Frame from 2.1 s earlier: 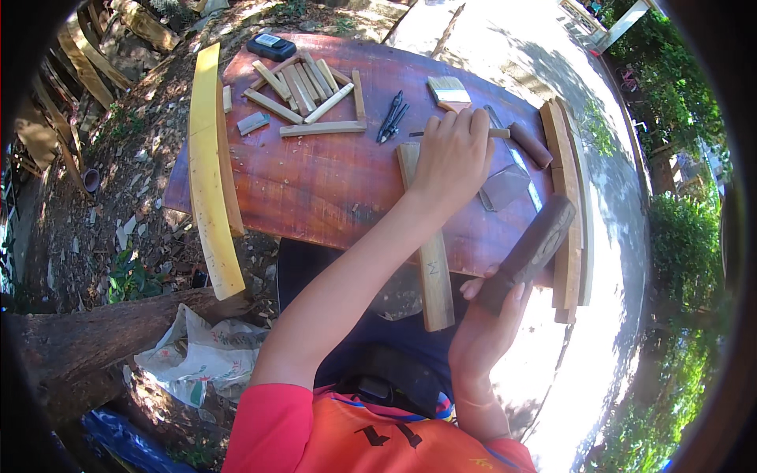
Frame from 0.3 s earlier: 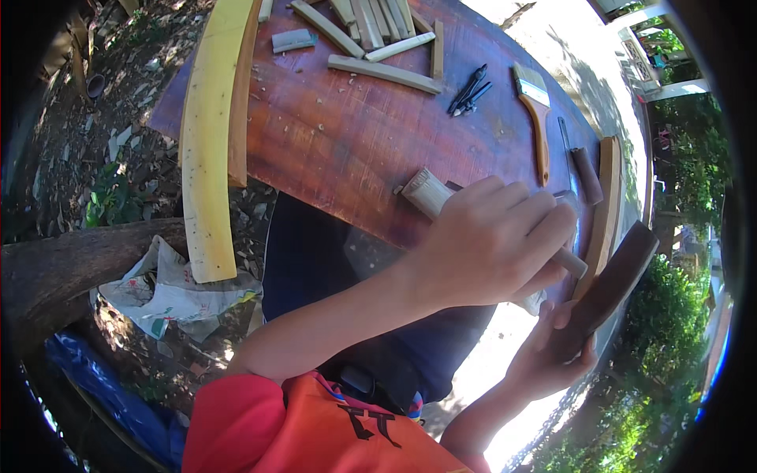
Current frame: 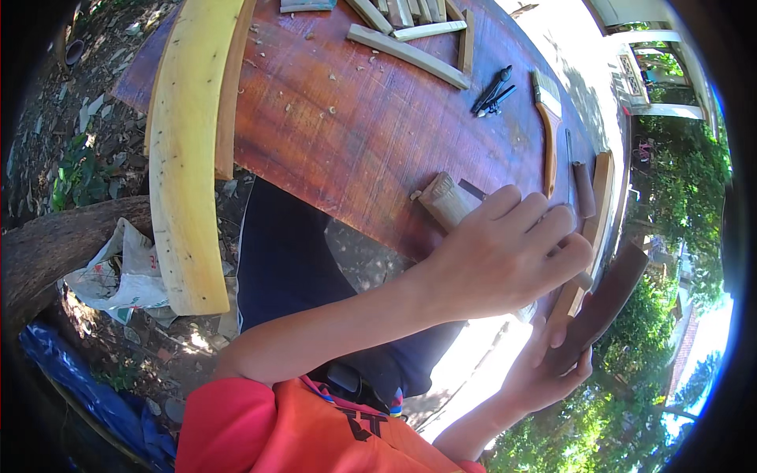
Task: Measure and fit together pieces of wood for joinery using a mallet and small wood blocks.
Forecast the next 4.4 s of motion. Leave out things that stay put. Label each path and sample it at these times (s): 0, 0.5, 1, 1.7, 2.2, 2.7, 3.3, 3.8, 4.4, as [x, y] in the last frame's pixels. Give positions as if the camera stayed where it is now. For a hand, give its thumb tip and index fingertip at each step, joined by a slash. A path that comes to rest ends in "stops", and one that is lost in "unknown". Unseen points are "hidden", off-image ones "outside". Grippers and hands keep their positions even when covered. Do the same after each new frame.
dark wooden mallet: [601, 305] [597, 305] [605, 306] [629, 363] [622, 349] [626, 331] [613, 326] [605, 323] [604, 323]
thin chisel with wooden handle: [526, 233] [535, 244] [541, 241] [535, 237] [531, 231] [539, 257] [548, 246] [544, 243] [543, 242]
left hand: [552, 267]/[560, 248] [568, 281]/[581, 240] [575, 271]/[573, 249] [569, 252]/[565, 241] [566, 252]/[561, 232] [569, 281]/[565, 273] [589, 272]/[575, 254] [584, 263]/[573, 249] [573, 249]/[567, 249]
right hand: [575, 347]/[588, 309] [589, 347]/[580, 303] [578, 341]/[591, 325] [603, 379]/[618, 328] [586, 383]/[604, 326] [604, 363]/[608, 326] [596, 367]/[581, 331] [581, 359]/[581, 329] [570, 379]/[611, 340]

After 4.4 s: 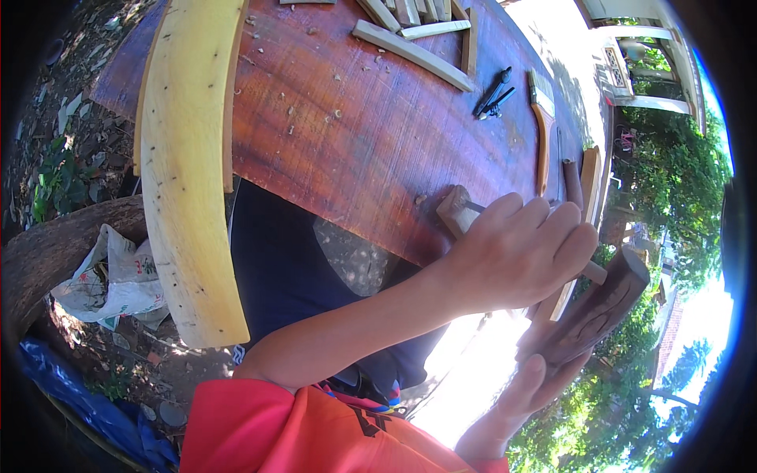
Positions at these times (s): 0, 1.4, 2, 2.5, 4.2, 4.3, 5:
dark wooden mallet: [593, 315] [588, 327] [541, 279] [527, 264] [574, 234] [574, 236] [580, 224]
thin chisel with wooden handle: [536, 240] [520, 224] [484, 200] [480, 192] [517, 272] [520, 274] [527, 259]
pale wooden piece marked M: [487, 245] [523, 267] [493, 263] [486, 259] [484, 271] stops
left hand: [565, 247]/[560, 247] [567, 248]/[548, 236] [520, 221]/[510, 221] [510, 209]/[498, 213] [552, 308]/[547, 289] [554, 308]/[549, 288] [556, 286]/[562, 266]
right hand: [562, 368]/[599, 329] [559, 356]/[563, 313] [529, 313]/[540, 277] [517, 299]/[526, 268] [520, 279]/[540, 262] [521, 279]/[538, 262] [529, 280]/[554, 255]

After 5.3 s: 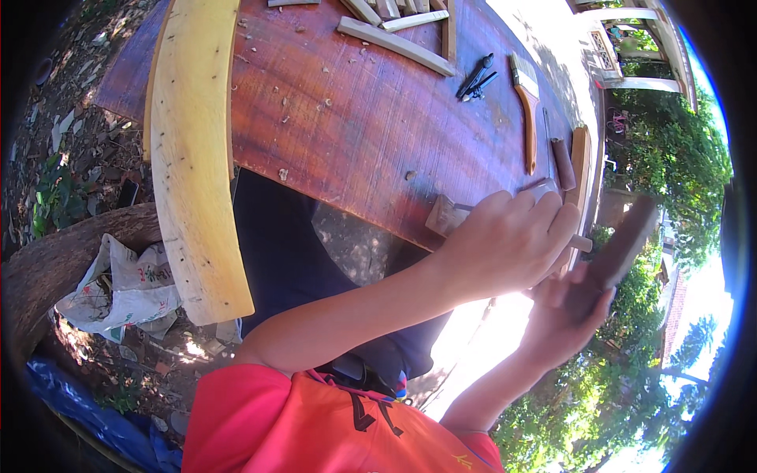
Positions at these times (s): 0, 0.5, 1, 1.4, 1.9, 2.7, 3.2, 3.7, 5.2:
dark wooden mallet: [613, 260] [599, 311] [580, 301] [556, 285] [567, 287] [567, 288] [578, 303] [567, 293] [575, 304]
thin chisel with wooden handle: [523, 225] [516, 227] [508, 223] [501, 215] [509, 237] [524, 246] [519, 236] [517, 222] [536, 247]
left hand: [558, 247]/[554, 227] [548, 250]/[545, 229] [542, 240]/[540, 223] [539, 233]/[533, 216] [548, 261]/[537, 243] [560, 266]/[553, 254] [559, 256]/[552, 242] [564, 250]/[553, 231] [567, 271]/[566, 255]
right hand: [608, 297]/[597, 263] [571, 335]/[574, 298] [574, 331]/[565, 291] [545, 320]/[537, 285] [562, 319]/[542, 287] [550, 337]/[551, 294] [557, 347]/[567, 310] [560, 337]/[563, 299] [575, 349]/[574, 293]

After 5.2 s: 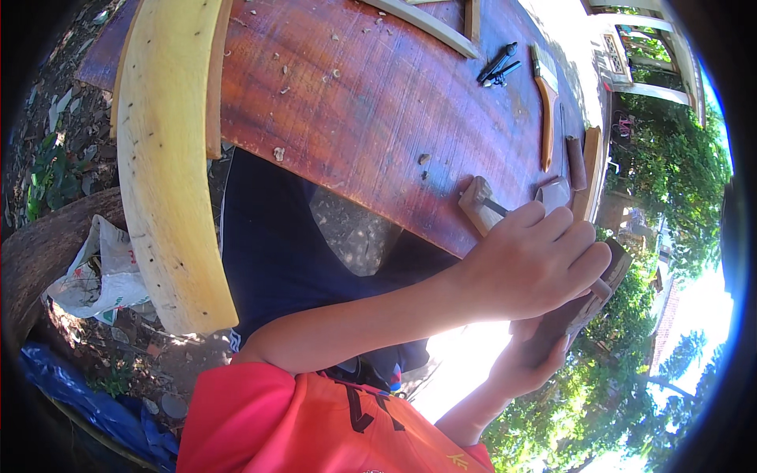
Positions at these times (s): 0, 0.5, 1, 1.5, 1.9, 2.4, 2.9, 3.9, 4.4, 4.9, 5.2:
dark wooden mallet: [580, 307] [580, 305] [593, 308] [627, 362] [578, 307] [577, 315] [570, 301] [583, 319] [586, 319] [595, 335] [598, 342]
thin chisel with wooden handle: [548, 247] [546, 248] [547, 249] [544, 247] [538, 241] [533, 234] [534, 224] [543, 243] [547, 244] [544, 240] [539, 235]
left hand: [577, 275]/[579, 258] [574, 275]/[579, 261] [576, 271]/[578, 261] [570, 264]/[565, 260] [563, 256]/[562, 253] [558, 251]/[559, 249] [560, 246]/[562, 239] [572, 259]/[572, 251] [577, 264]/[572, 257] [570, 255]/[569, 246] [565, 255]/[566, 242]
right hand: [576, 354]/[580, 297] [571, 346]/[571, 296] [576, 358]/[575, 308] [601, 380]/[627, 329] [567, 346]/[569, 296] [555, 348]/[575, 306] [562, 334]/[573, 293] [561, 345]/[566, 301] [564, 353]/[560, 308] [578, 354]/[585, 319] [557, 354]/[581, 314]

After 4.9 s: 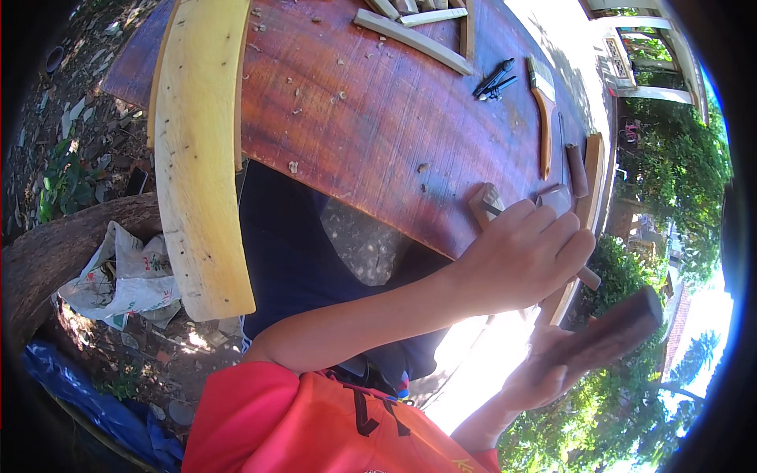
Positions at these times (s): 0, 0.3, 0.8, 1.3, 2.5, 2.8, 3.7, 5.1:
dark wooden mallet: [598, 338] [600, 344] [584, 325] [582, 324] [559, 235] [572, 213] stops
thin chisel with wooden handle: [541, 244] [535, 240] [528, 235] [521, 227] [489, 172] [521, 170] stops
pale wooden piece marked M: [506, 242] [506, 242] [506, 242] [515, 256] [500, 244] [511, 246] [514, 206] [436, 191]
left hand: [569, 258]/[566, 249] [564, 259]/[564, 245] [560, 256]/[559, 242] [556, 241]/[547, 234] [508, 192]/[514, 168] [499, 227]/[509, 215] [561, 239]/[540, 141] [494, 199]/[493, 163]
right hand: [582, 358]/[590, 324] [560, 358]/[585, 319] [551, 350]/[572, 313] [555, 338]/[567, 303] [548, 260]/[575, 253] [543, 277]/[582, 263] [500, 298]/[539, 263] [588, 181]/[604, 176]

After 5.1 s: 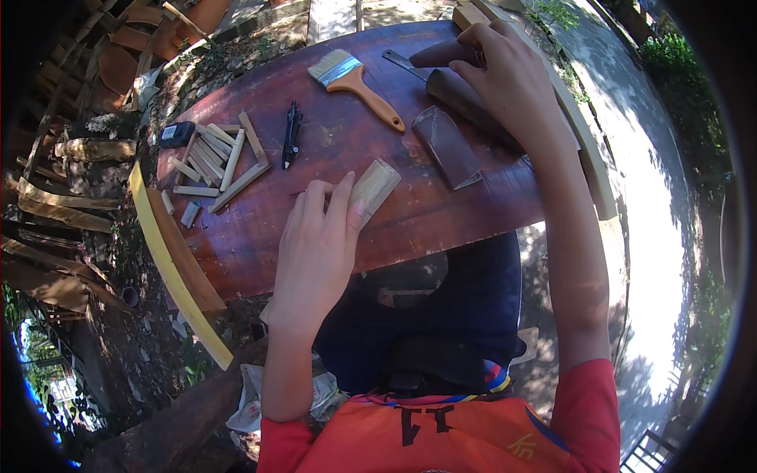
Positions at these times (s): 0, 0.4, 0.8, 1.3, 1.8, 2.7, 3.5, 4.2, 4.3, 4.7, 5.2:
pale wooden piece marked M: [331, 236] [337, 252] [332, 257] [331, 258] [333, 260] [330, 256] [320, 260] [326, 257] [326, 258] hidden hidden
rolled dark red sandpaper: [445, 56] [436, 179] [440, 220] [432, 216] [445, 208] [429, 194] [407, 203] [423, 189] [424, 187] [431, 197] [433, 192]
left hand: [360, 206]/[350, 177] [398, 228]/[374, 190] [389, 242]/[376, 208] [395, 240]/[381, 203] [396, 238]/[384, 202] [392, 238]/[381, 203] [389, 237]/[374, 203] [394, 228]/[379, 195] [395, 227]/[380, 194] unknown
right hand: [465, 64]/[473, 38] [448, 203]/[458, 145] [450, 244]/[450, 204] [434, 247]/[425, 205] [448, 240]/[431, 204] [424, 230]/[422, 193] [414, 236]/[407, 200] [427, 225]/[408, 190] [427, 221]/[408, 186] [426, 219]/[423, 165] [430, 193]/[417, 161]

